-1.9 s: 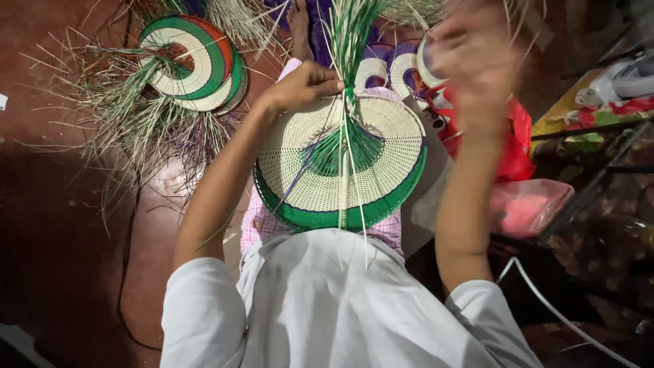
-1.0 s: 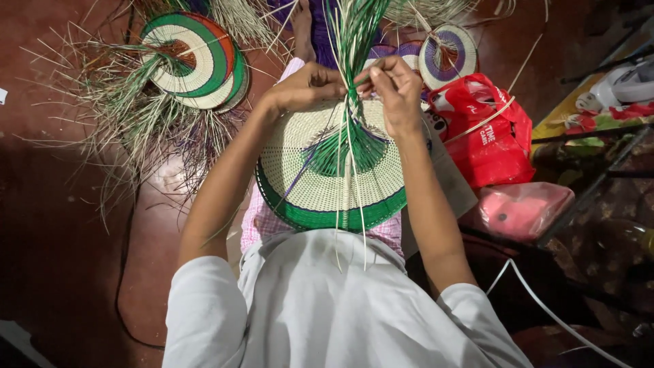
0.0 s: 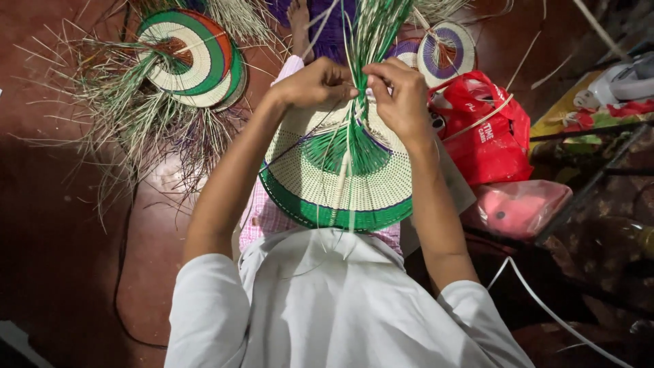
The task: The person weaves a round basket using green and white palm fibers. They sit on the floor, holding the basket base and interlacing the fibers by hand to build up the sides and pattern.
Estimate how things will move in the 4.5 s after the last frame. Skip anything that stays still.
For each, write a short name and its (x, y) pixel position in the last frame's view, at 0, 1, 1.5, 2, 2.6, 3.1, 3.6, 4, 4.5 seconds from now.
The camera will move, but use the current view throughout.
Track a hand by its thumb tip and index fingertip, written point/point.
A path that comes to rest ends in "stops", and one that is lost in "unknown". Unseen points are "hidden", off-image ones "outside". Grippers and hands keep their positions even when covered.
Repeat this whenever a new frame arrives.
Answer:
round green and white woven palm piece with fiber bundle: (344, 159) (345, 162) (347, 162) (346, 162) (346, 162) (345, 161) (365, 163) (374, 166) (378, 167)
left hand: (359, 96)/(341, 101) (354, 93)/(343, 104) (358, 101)/(346, 105) (360, 101)/(347, 106) (357, 101)/(348, 107) (354, 102)/(345, 108) (372, 90)/(345, 92) (389, 103)/(403, 95) (392, 103)/(370, 108)
right hand: (369, 77)/(363, 68) (360, 130)/(361, 129) (379, 88)/(376, 81) (370, 81)/(375, 82) (371, 86)/(374, 85) (367, 112)/(378, 91) (511, 119)/(549, 53) (410, 87)/(412, 83) (400, 88)/(411, 91)

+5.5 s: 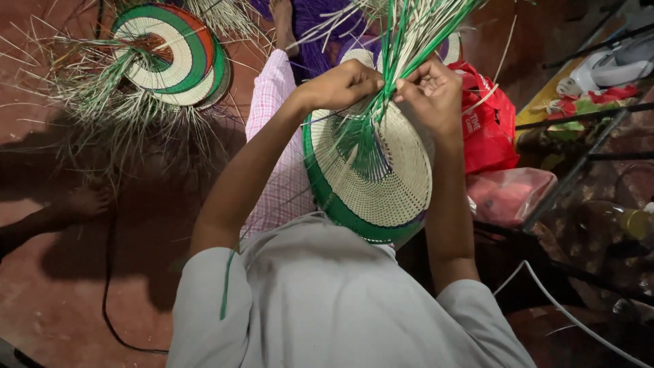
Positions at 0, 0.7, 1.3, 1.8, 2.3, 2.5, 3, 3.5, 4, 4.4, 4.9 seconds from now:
round green and white woven palm piece with fiber bundle: (368, 166) (367, 164) (366, 165) (368, 165) (369, 168) (368, 166) (364, 168) (363, 165) (363, 167) (359, 169) (353, 168)
left hand: (383, 85)/(360, 98) (387, 89)/(361, 102) (379, 93)/(380, 103) (375, 101)/(391, 95) (386, 106)/(374, 112) (376, 96)/(375, 111) (371, 103)/(373, 107) (368, 104)/(376, 101) (370, 105)/(371, 104) (366, 101)/(367, 110) (354, 106)/(349, 105)
right hand: (398, 82)/(408, 83) (397, 82)/(404, 82) (389, 91)/(390, 82) (389, 80)/(396, 80) (385, 67)/(382, 73) (355, 167)/(354, 167) (401, 85)/(399, 81) (383, 87)/(386, 87) (386, 82)/(383, 79) (361, 154)/(365, 153) (370, 84)/(368, 79)

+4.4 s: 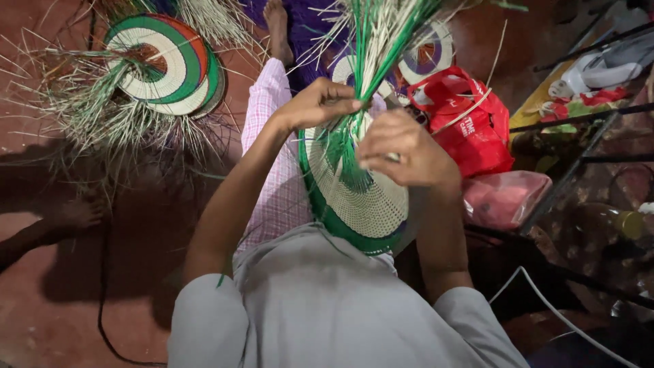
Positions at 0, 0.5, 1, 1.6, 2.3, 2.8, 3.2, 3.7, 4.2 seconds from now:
round green and white woven palm piece with fiber bundle: (354, 178) (348, 177) (344, 172) (364, 144) (373, 127) (382, 124) (387, 117) (377, 132) (330, 154)
left hand: (359, 110)/(360, 119) (347, 114)/(342, 113) (347, 96)/(353, 96) (359, 54)/(375, 43) (364, 37)/(371, 41) (378, 37)/(391, 19) (376, 26)/(390, 9) (363, 43)/(374, 35) (334, 69)/(345, 58)
right hand: (355, 164)/(358, 163) (362, 94)/(360, 89) (355, 85)/(359, 89) (373, 26)/(376, 27) (396, 7)/(394, 3) (386, 4)/outside outside/(399, 1) (395, 30)/(393, 32) (369, 62)/(360, 58)

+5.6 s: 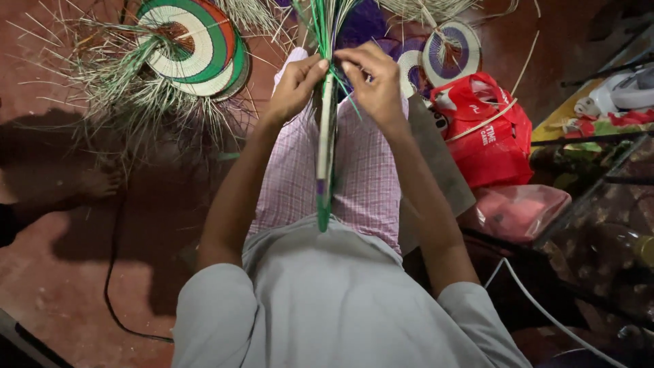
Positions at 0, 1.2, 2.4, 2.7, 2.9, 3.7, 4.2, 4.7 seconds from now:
round green and white woven palm piece with fiber bundle: (326, 148) (334, 155) (335, 158) (336, 156) (337, 160) (330, 156) stops
left hand: (327, 62)/(320, 83) (335, 69)/(327, 94) (339, 80)/(335, 91) (339, 80)/(332, 94) (342, 82)/(349, 86) (330, 79)/(318, 92) (328, 80)/(338, 76) (330, 82)/(336, 83)
right hand: (346, 63)/(337, 52) (347, 55)/(338, 47) (351, 63)/(349, 62) (366, 49)/(366, 47) (402, 22)/(402, 21) (450, 17)/(426, 30) (383, 97)/(380, 112) (346, 144)/(345, 152)

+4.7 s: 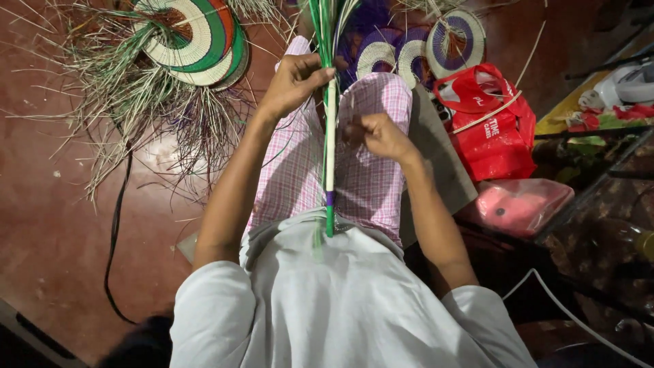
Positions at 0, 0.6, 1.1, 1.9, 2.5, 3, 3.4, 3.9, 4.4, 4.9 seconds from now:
round green and white woven palm piece with fiber bundle: (330, 153) (333, 163) (336, 167) (333, 160) (343, 164) (335, 157) (333, 163) (344, 165) (338, 165) (330, 152)
left hand: (333, 71)/(339, 73) (352, 69)/(366, 64) (362, 74)/(375, 74) (353, 68)/(350, 74) (374, 78)/(381, 83) (358, 75)/(376, 65) (347, 77)/(363, 71) (374, 86)/(386, 80) (366, 88)/(385, 78) (346, 62)/(358, 57)
right hand: (348, 136)/(347, 144) (366, 60)/(363, 55) (357, 58)/(367, 62) (376, 131)/(372, 130) (372, 60)/(381, 64) (406, 75)/(414, 74) (387, 109)/(392, 98) (381, 77)/(431, 23) (384, 91)/(429, 30) (389, 127)/(400, 85)

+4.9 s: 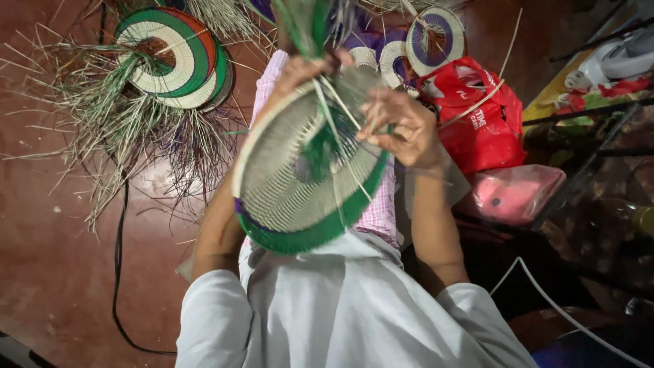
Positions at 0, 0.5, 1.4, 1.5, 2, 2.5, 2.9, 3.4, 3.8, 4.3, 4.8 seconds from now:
round green and white woven palm piece with fiber bundle: (312, 164) (258, 122) (299, 122) (290, 124) (258, 152) (264, 155) (303, 134) (350, 52) (362, 15) (285, 30) (246, 85)
left hand: (317, 76)/(328, 69) outside/(266, 2) (374, 90)/(365, 90) (366, 78)/(360, 80) (339, 109)/(335, 116) (293, 83)/(279, 89) (371, 93)/(359, 76) (290, 99)/(295, 87) (213, 88)/(192, 68) (390, 70)/(410, 4) (339, 63)/(340, 68)
right hand: (368, 134)/(372, 92) (436, 86)/(425, 71) (447, 55)/(429, 33) (405, 76)/(407, 71) (420, 63)/(426, 65) (479, 67)/(472, 73) (393, 34)/(377, 45) outside/(510, 10) outside/(541, 14) (478, 13)/(456, 54) outside/(507, 14)

